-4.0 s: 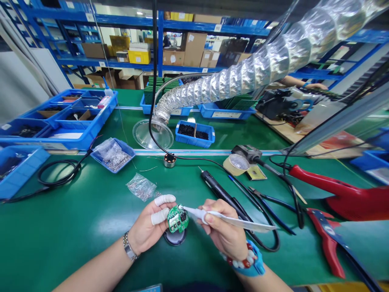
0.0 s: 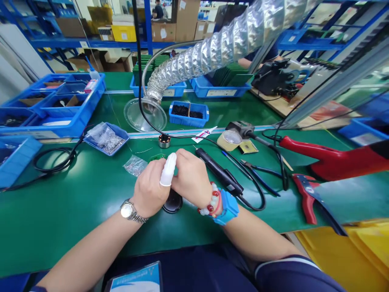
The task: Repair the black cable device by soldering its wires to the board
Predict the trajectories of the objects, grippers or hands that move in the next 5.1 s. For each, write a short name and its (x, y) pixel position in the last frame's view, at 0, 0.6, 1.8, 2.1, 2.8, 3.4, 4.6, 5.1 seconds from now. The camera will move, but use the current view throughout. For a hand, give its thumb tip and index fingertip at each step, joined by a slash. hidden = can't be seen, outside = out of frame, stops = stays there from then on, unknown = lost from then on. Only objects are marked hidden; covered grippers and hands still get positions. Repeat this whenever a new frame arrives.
round green circuit board: (173, 173) (189, 176) (169, 195) (169, 190) (169, 190) (170, 190) (174, 198) (174, 198)
black electric screwdriver: (219, 172) (219, 172) (219, 172) (219, 172) (219, 172) (219, 172) (215, 173) (216, 182)
left hand: (169, 172)/(175, 159) (176, 213)/(174, 180) (173, 214)/(172, 196) (170, 212)/(173, 208) (170, 213)/(173, 209) (171, 212)/(174, 208) (161, 208)/(165, 197) (191, 191)/(197, 178)
right hand: (169, 166)/(170, 168) (197, 177)/(195, 177) (174, 197)/(175, 198) (174, 195)/(174, 197) (175, 193)/(176, 199) (176, 195)/(176, 199) (211, 176)/(208, 163) (221, 188)/(214, 177)

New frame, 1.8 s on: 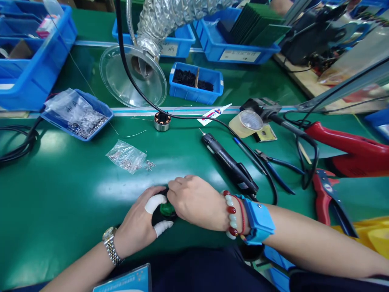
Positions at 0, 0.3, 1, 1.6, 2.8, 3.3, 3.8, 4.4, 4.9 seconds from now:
round green circuit board: (167, 209) (167, 199) (167, 198) (167, 197) (174, 213) stops
round black plastic housing: (164, 213) (165, 205) (165, 203) (166, 202) (175, 217) stops
black electric screwdriver: (229, 164) (229, 164) (229, 164) (229, 164) (227, 167) (242, 194) hidden (336, 202) (349, 235)
left hand: (170, 221)/(170, 199) (167, 219)/(171, 213) (167, 220)/(170, 215) (168, 219)/(171, 213) (155, 216)/(160, 202) (197, 201)/(207, 183) (263, 231)/(253, 195) (153, 165)/(153, 169) (149, 162)/(151, 162)
right hand: (173, 201)/(173, 201) (172, 198)/(172, 199) (174, 196)/(175, 202) (175, 197)/(175, 202) (218, 171)/(216, 155) (236, 192)/(227, 177) (293, 245)/(299, 194) (256, 196)/(281, 168) (240, 218)/(253, 181)

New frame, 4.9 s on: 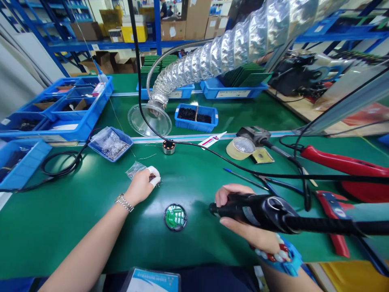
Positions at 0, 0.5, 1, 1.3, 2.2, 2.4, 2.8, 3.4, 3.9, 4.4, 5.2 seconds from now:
black electric screwdriver: (255, 212) (257, 201) (277, 241) (269, 244) (245, 243) (213, 228) (191, 227) (168, 226) (156, 225) (222, 211) (258, 215)
left hand: (159, 178)/(160, 179) (162, 194)/(164, 191) (181, 225)/(181, 225) (183, 229)/(183, 229) (182, 244)/(181, 226) (176, 241)/(178, 229) (174, 237)/(177, 230) (176, 231)/(178, 225) (176, 230)/(178, 226) (176, 241)/(180, 221) (211, 272)/(206, 228)
right hand: (220, 219)/(225, 189) (224, 206)/(233, 180) unknown

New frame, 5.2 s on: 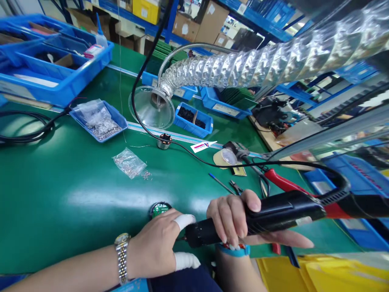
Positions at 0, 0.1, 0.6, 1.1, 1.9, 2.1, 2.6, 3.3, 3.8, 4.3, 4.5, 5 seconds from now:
round green circuit board: (160, 212) (160, 212) (160, 212) (160, 212) (160, 212) (160, 212) (160, 212) (160, 212) (165, 214) (164, 215) (162, 214) (165, 220)
round black plastic housing: (160, 212) (160, 212) (160, 212) (160, 212) (160, 212) (160, 212) (160, 212) (160, 212) (164, 216) (164, 217) (162, 216) (166, 221)
black electric screwdriver: (258, 217) (258, 219) (259, 228) (269, 210) (265, 201) (270, 207) (277, 216) (285, 228) (242, 205) (210, 188) (224, 203) (193, 207)
left hand: (200, 268)/(197, 225) (207, 265)/(202, 220) (197, 258)/(196, 246) (159, 185)/(160, 185) (157, 180)/(156, 183) (167, 207)/(167, 204) (172, 220)/(171, 216) (170, 212)/(173, 216) (170, 197)/(170, 197) (165, 208)/(171, 200) (160, 242)/(166, 198) (161, 239)/(166, 205)
right hand: (316, 255)/(265, 214) (307, 256)/(259, 217) (279, 240)/(248, 235) (322, 242)/(266, 201) (298, 220)/(260, 188) (320, 229)/(268, 190) (342, 254)/(281, 202) outside/(275, 210) unknown

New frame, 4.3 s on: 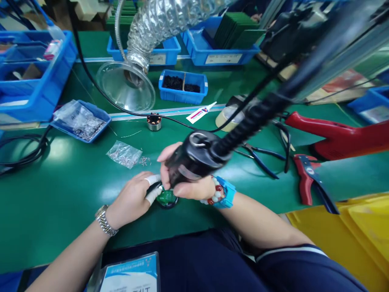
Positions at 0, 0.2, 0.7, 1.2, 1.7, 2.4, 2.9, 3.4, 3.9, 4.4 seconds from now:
round green circuit board: (167, 196) (166, 196) (171, 200) (171, 200) (170, 200) (168, 181) (163, 168) stops
round black plastic housing: (167, 198) (167, 197) (172, 201) (171, 201) (170, 201) (168, 182) (163, 169) stops
black electric screwdriver: (191, 161) (212, 172) (181, 185) (181, 184) (197, 172) (213, 141) (217, 149) stops
black cable with colored wire ends: (22, 152) (22, 152) (22, 152) (22, 152) (22, 152) (22, 152) (22, 152) outside (112, 240) (141, 271)
left hand: (162, 190)/(167, 182) (166, 221)/(165, 180) (168, 218)/(167, 187) (168, 219)/(166, 186) (168, 220)/(166, 185) (169, 198)/(166, 168) (59, 151)/(57, 144) outside (79, 216)/(95, 225) (123, 221)/(133, 209)
right hand: (167, 196)/(163, 164) (182, 220)/(160, 171) (150, 179)/(136, 188) (148, 184)/(134, 181) (172, 194)/(146, 165) (201, 142)/(206, 131) (187, 166)/(185, 157) (186, 166)/(184, 157) (167, 237)/(157, 222) (168, 224)/(169, 223)

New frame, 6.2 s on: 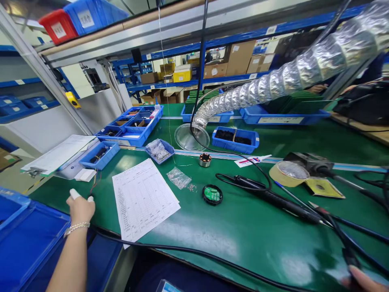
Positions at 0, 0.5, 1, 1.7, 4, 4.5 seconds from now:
black cable with colored wire ends: (204, 254) (177, 250) (177, 250) (177, 250) (208, 264) (232, 258)
printed paper form: (143, 200) (146, 195) (131, 190) (195, 190) hidden (244, 146)
left hand: (96, 195)/(82, 189) (126, 189)/(114, 178) (105, 177)/(102, 169) (173, 166)/(170, 160) (164, 179)/(168, 174) (179, 182)/(181, 174)

